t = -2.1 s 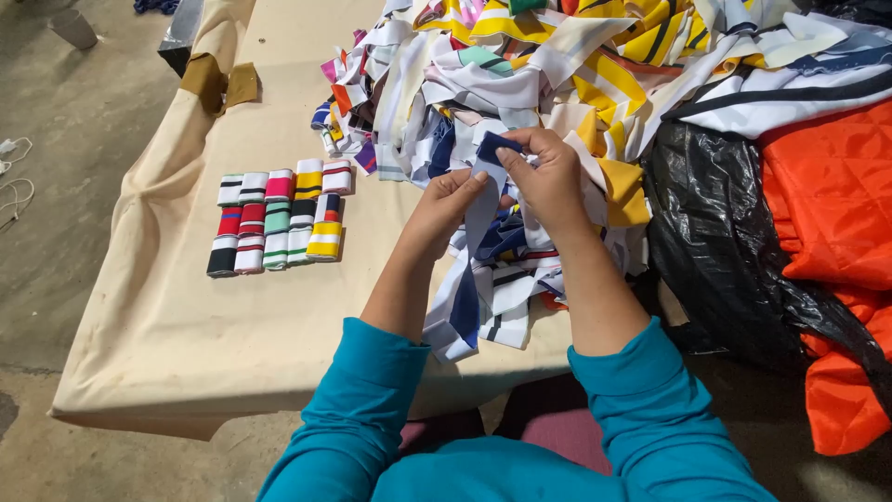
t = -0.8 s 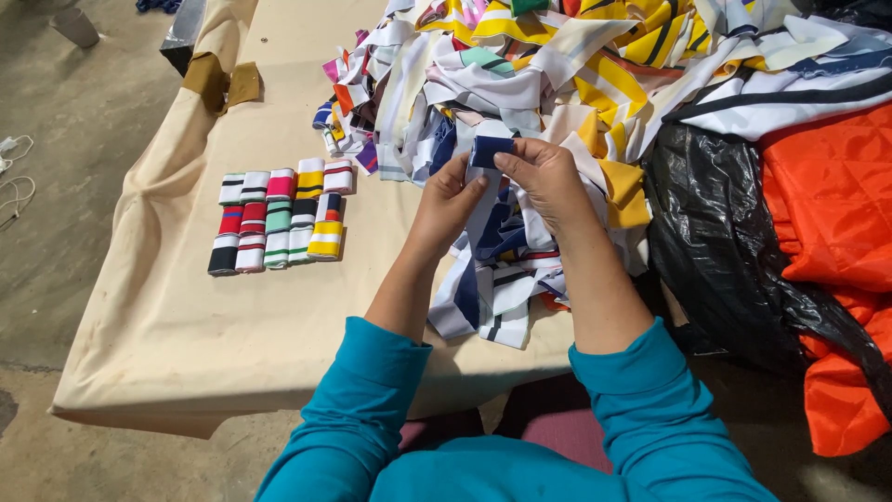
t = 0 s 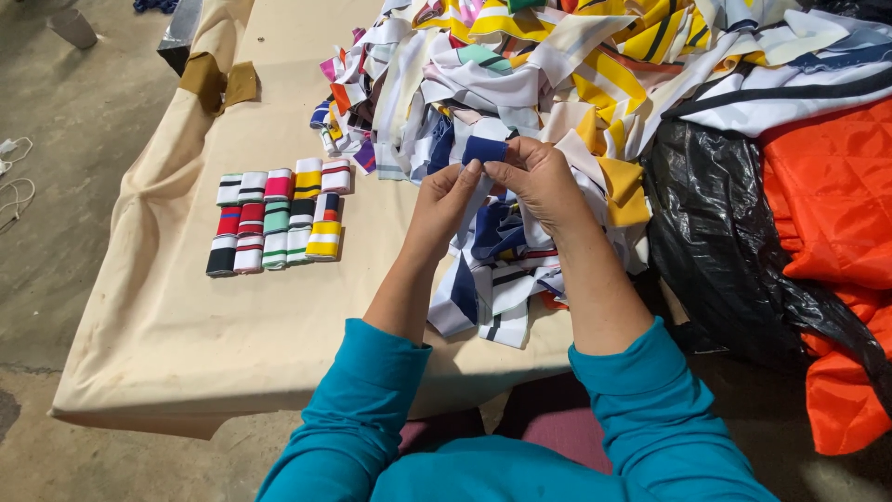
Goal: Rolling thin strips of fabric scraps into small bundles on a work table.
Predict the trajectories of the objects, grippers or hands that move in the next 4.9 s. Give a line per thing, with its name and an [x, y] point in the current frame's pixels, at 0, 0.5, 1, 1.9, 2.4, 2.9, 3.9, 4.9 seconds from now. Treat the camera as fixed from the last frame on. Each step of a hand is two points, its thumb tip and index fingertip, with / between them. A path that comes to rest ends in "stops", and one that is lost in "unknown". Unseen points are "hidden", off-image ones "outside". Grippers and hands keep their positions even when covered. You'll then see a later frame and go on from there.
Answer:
navy and white fabric strip: [484, 153] [487, 154] [475, 163] [478, 165] [518, 135] [509, 139] [481, 162] [487, 160]
left hand: [482, 157]/[495, 182] [487, 166]/[497, 184] [473, 161]/[491, 172] [481, 173]/[479, 131] [513, 210]/[530, 196] [467, 165]/[482, 151] [480, 170]/[493, 169] [491, 183]/[498, 183]
right hand: [476, 165]/[483, 159] [483, 162]/[486, 152] [486, 169]/[485, 155] [482, 170]/[481, 148] [519, 126]/[520, 125] [515, 134]/[513, 130] [488, 162]/[484, 147] [486, 165]/[485, 144]

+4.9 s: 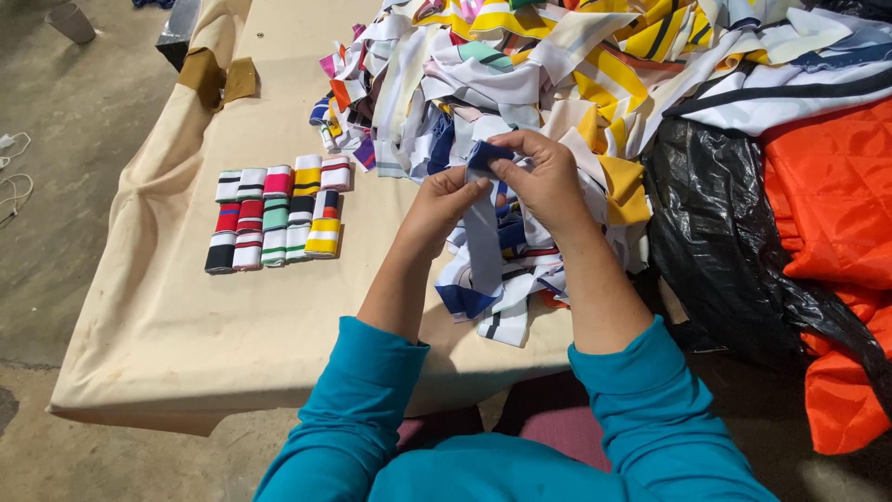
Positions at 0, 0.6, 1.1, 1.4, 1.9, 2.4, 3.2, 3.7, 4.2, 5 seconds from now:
navy and white fabric strip: [488, 159] [477, 166] [479, 167] [485, 164] [492, 154] [471, 165] [486, 155] [481, 163] [480, 160] [523, 133]
left hand: [492, 182]/[499, 182] [443, 147]/[488, 158] [486, 176]/[497, 171] [493, 175]/[497, 146] [485, 187]/[491, 178] [441, 149]/[482, 165] [491, 177]/[491, 151] [463, 162]/[479, 172] [480, 172]/[488, 161] [524, 247]/[531, 223]
right hand: [487, 164]/[486, 143] [485, 171]/[478, 162] [490, 156]/[485, 130] [482, 168]/[487, 148] [493, 158]/[497, 143] [484, 173]/[474, 161] [484, 164]/[488, 143] [485, 167]/[481, 146] [489, 163]/[478, 139] [520, 131]/[527, 113]

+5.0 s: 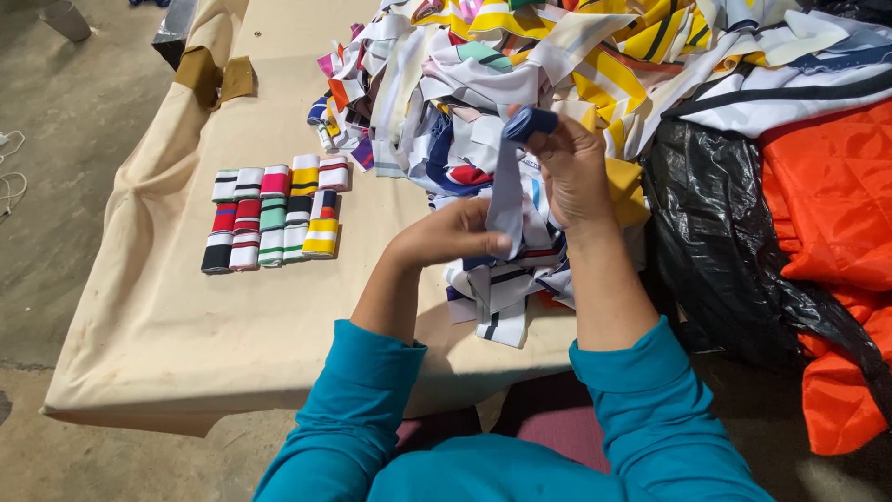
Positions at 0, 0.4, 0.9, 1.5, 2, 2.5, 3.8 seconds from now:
navy and white fabric strip: [521, 132] [491, 147] [484, 153] [472, 167] [471, 165] [485, 156] [476, 160]
left hand: [522, 246]/[529, 222] [484, 168]/[490, 164] [475, 172]/[480, 180] [458, 161]/[477, 167] [471, 166]/[479, 161] [478, 171]/[477, 139] [477, 170]/[485, 165]
right hand: [519, 131]/[526, 112] [489, 157]/[488, 141] [476, 165]/[477, 147] [481, 174]/[474, 152] [498, 152]/[486, 126] [485, 155]/[485, 142] [498, 149]/[486, 126]

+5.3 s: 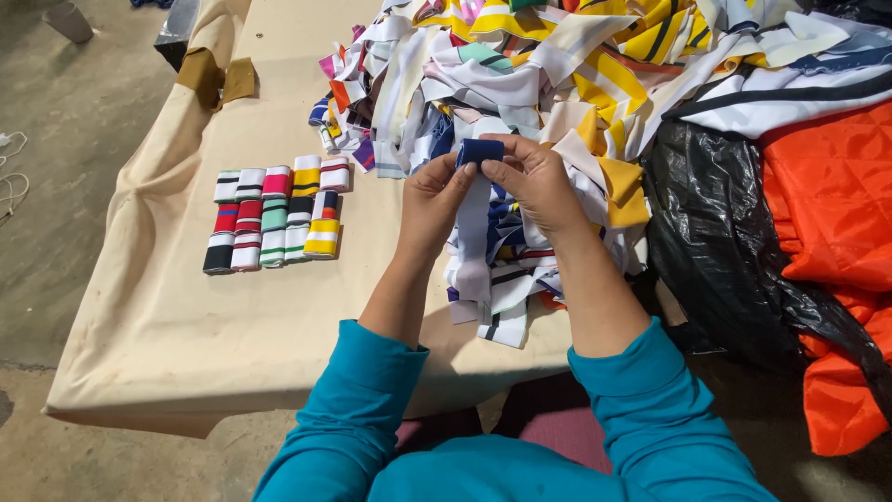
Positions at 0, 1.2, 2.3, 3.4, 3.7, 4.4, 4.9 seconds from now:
left hand: [477, 164]/[482, 154] [480, 172]/[487, 172] [463, 167]/[478, 168] [480, 183]/[491, 180] [452, 160]/[476, 163] [482, 181]/[488, 172] [473, 176]/[484, 172]
right hand: [480, 167]/[480, 144] [491, 160]/[486, 125] [495, 166]/[471, 149] [484, 163]/[488, 144] [493, 170]/[478, 150] [483, 175]/[483, 152] [483, 170]/[485, 151]

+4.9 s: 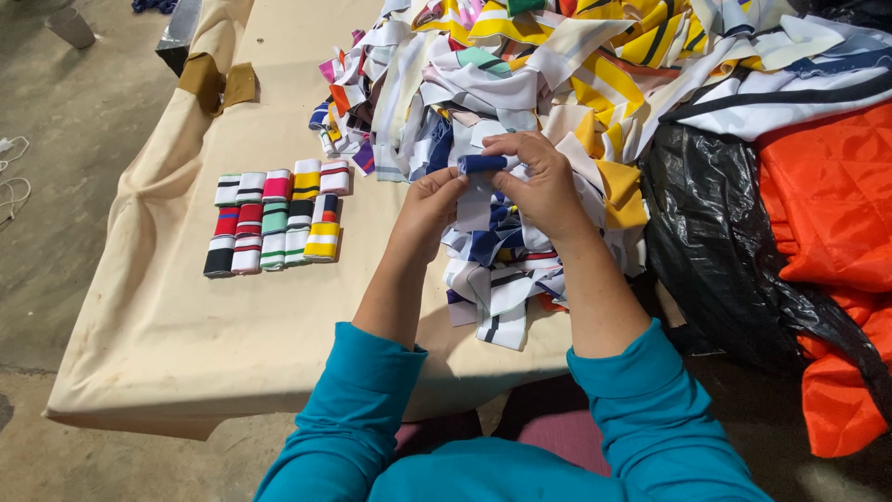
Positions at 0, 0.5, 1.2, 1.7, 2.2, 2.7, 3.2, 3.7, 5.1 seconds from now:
navy and white fabric strip: [481, 165] [464, 163] [482, 167] [470, 170] [478, 175] [477, 173] [469, 180] [463, 156] [465, 159]
left hand: [471, 180]/[482, 176] [453, 160]/[466, 162] [485, 182]/[489, 161] [448, 162]/[474, 171] [478, 185]/[484, 180] [475, 184]/[478, 162] [446, 168]/[456, 143] [460, 168]/[442, 126] [462, 167]/[446, 130]
right hand: [481, 173]/[483, 155] [481, 180]/[464, 159] [481, 174]/[485, 157] [481, 183]/[473, 164] [484, 175]/[481, 148] [482, 183]/[477, 162] [489, 189]/[472, 171] [489, 164]/[477, 149] [468, 168]/[468, 166]

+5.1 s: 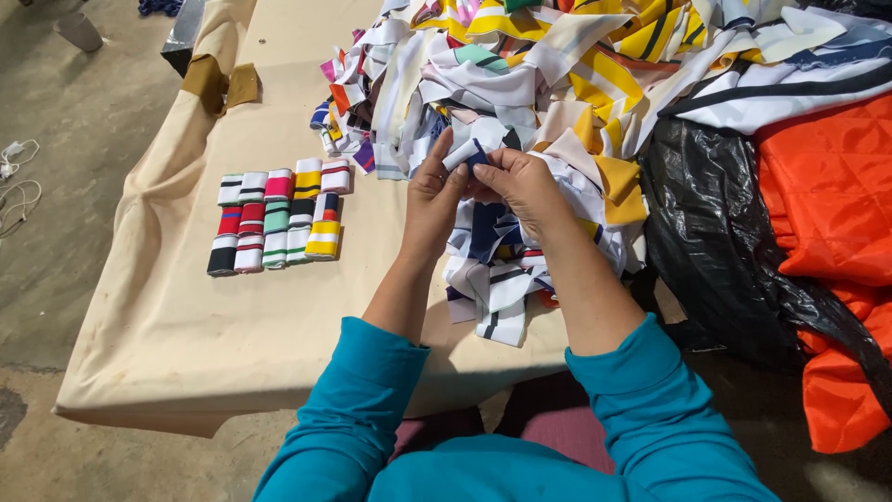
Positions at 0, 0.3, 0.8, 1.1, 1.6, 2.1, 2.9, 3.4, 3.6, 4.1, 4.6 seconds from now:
navy and white fabric strip: [467, 158] [474, 164] [447, 210] [335, 173] [303, 176] [308, 179] [314, 176] [313, 175] [315, 173] [303, 179] [303, 179]
mustard and cream fabric scrap: [605, 176] [605, 176] [605, 176] [605, 176] [605, 176] [605, 176] [605, 176] [605, 176] [605, 176] [604, 177] [527, 179]
left hand: [464, 166]/[448, 129] [431, 152]/[455, 146] [453, 212]/[452, 189] [344, 173]/[335, 148] [300, 176]/[273, 142] [307, 181]/[268, 142] [309, 183]/[292, 154] [301, 179]/[299, 178] [305, 166]/[307, 159] [455, 141]/[465, 125] [454, 153]/[516, 166]
right hand: [470, 167]/[470, 165] [478, 164]/[481, 169] [462, 212]/[452, 203] [470, 198]/[460, 173] [546, 271]/[527, 238] [568, 277]/[550, 247] [577, 294]/[559, 261] [573, 295]/[554, 274] [588, 275]/[577, 271] [579, 144]/[598, 151] [513, 143]/[507, 150]

